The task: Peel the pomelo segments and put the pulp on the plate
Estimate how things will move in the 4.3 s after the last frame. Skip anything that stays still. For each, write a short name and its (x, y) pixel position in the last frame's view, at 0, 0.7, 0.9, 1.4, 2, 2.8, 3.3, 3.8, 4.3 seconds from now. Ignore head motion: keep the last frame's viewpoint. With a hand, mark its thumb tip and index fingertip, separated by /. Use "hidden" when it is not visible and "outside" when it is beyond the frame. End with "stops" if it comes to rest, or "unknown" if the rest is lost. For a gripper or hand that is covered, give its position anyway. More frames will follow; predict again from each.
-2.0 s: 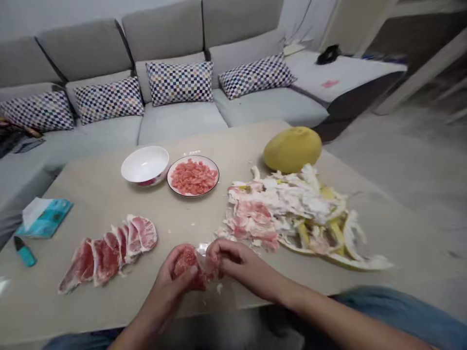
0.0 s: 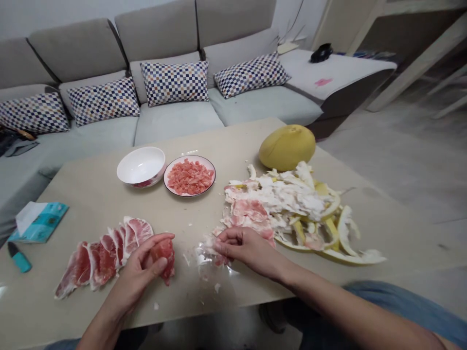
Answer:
pink pomelo segment pulp: (163, 259) (174, 262) (177, 262) (190, 295) (186, 283) (181, 267) (181, 267) (176, 261) (195, 254)
thin translucent pomelo membrane: (210, 251) (203, 249) (199, 251) (199, 256) (231, 224) (248, 214) (242, 222) hidden hidden
left hand: (170, 255)/(175, 237) (195, 273)/(192, 278) (205, 278)/(199, 283) (201, 268)/(200, 273) (185, 257)/(191, 254) (197, 186)/(194, 184) (192, 171)/(192, 177) (179, 266)/(180, 255) (206, 263)/(203, 248)
right hand: (212, 246)/(217, 255) (202, 255)/(207, 249) (198, 262)/(204, 254) (200, 267)/(204, 262) (240, 223)/(230, 215) (260, 199)/(267, 209) (254, 214)/(253, 218) (230, 233)/(229, 234) (210, 270)/(206, 246)

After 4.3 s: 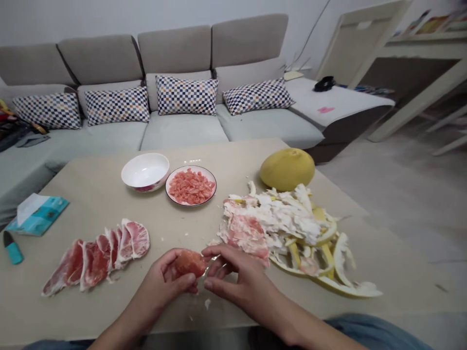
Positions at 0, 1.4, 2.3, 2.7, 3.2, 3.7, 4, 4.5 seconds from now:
pink pomelo segment pulp: (190, 263) (178, 272) (180, 272) (176, 277) (176, 278) (154, 264) (150, 265) (152, 278)
left hand: (199, 274)/(198, 259) (189, 280)/(191, 268) (186, 274)/(189, 268) (186, 275)/(188, 275) (182, 271)/(186, 274) (162, 252)/(169, 252) (160, 254)/(167, 256) (166, 264)/(171, 266)
right hand: (203, 282)/(201, 257) (198, 274)/(195, 266) (190, 270)/(187, 267) (186, 281)/(188, 274) (191, 276)/(185, 271) (190, 195)/(189, 192) (171, 229)/(172, 227) (165, 268)/(171, 269)

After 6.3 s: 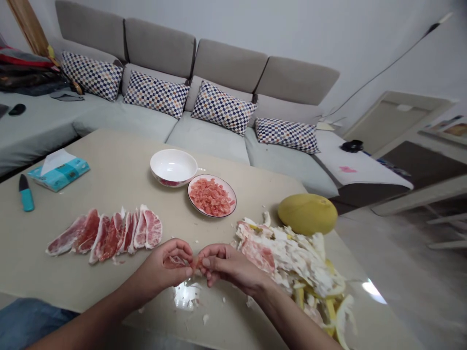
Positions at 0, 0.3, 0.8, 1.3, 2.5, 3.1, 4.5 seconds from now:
pink pomelo segment pulp: (186, 263) (185, 269) (177, 260) (208, 196) hidden hidden (205, 260)
left hand: (194, 270)/(190, 256) (195, 269)/(195, 259) (188, 251)/(189, 250) (223, 200)/(220, 199) (235, 240)/(232, 245) (226, 236)/(221, 245) (221, 248)/(214, 258)
right hand: (201, 263)/(198, 266) (206, 261)/(203, 260) (202, 256)/(200, 255) (244, 255)/(238, 255) (240, 222)/(235, 221) (228, 243)/(224, 244) (215, 189)/(215, 187)

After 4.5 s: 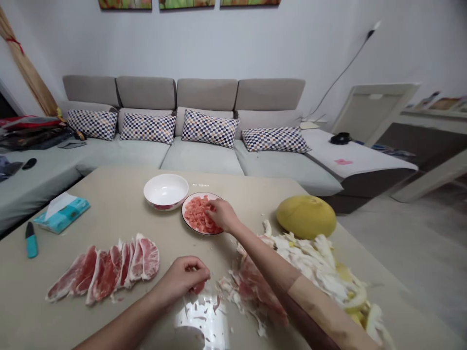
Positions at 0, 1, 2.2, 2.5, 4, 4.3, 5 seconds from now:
pink pomelo segment pulp: (198, 284) (205, 220) (201, 283) (198, 301) stops
left hand: (211, 268)/(208, 280) (207, 216)/(210, 215) (195, 253)/(209, 265) (195, 282)/(207, 285) (196, 304)/(206, 300) (199, 307)/(206, 303) (204, 308)/(206, 293)
right hand: (205, 208)/(206, 205) (213, 216)/(210, 220) (225, 310)/(216, 275) (203, 315)/(199, 290) (218, 308)/(209, 307) (229, 304)/(224, 310) (240, 302)/(244, 310)

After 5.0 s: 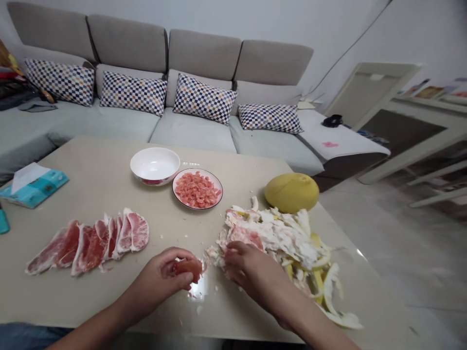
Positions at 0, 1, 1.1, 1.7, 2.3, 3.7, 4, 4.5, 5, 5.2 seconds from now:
pink pomelo segment pulp: (189, 269) (181, 262) (177, 253) (173, 253) (172, 250) (167, 243) (167, 237) (168, 240) stops
left hand: (195, 275)/(197, 262) (186, 256)/(188, 263) (183, 251)/(184, 255) (183, 257)/(179, 247) (176, 246)/(174, 243) (169, 241)/(170, 240) (166, 236)/(168, 234) (167, 237)/(170, 235) (168, 238)/(169, 235) (173, 244)/(171, 239)
right hand: (227, 267)/(231, 274) (205, 221)/(203, 224) (201, 197)/(203, 196) (179, 250)/(181, 252) (193, 214)/(191, 222) (188, 221)/(183, 229) (198, 191)/(197, 189) (175, 243)/(173, 242) (200, 195)/(194, 189) (181, 231)/(178, 222)

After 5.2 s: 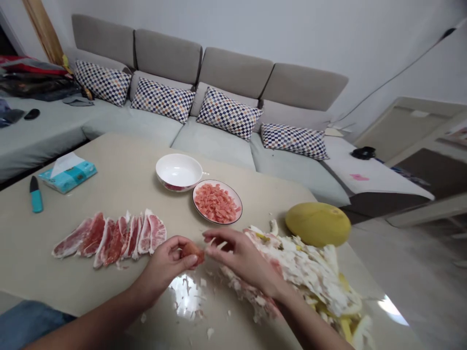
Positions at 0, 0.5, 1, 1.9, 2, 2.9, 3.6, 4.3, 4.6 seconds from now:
pink pomelo segment pulp: (193, 254) (196, 262) (199, 267) (197, 269) (196, 269) (196, 272) (186, 262) (194, 267) (195, 270)
left hand: (199, 257)/(195, 251) (205, 267)/(202, 259) (204, 269)/(203, 262) (202, 262)/(199, 256) (201, 261)/(198, 260) (199, 256)/(197, 261) (191, 244)/(190, 252) (196, 250)/(203, 265) (200, 258)/(204, 261)
right hand: (207, 245)/(203, 234) (202, 268)/(203, 263) (206, 267)/(204, 266) (206, 268)/(197, 264) (205, 269)/(196, 271) (206, 261)/(202, 263) (225, 202)/(221, 197) (202, 257)/(197, 257) (205, 257)/(201, 258)

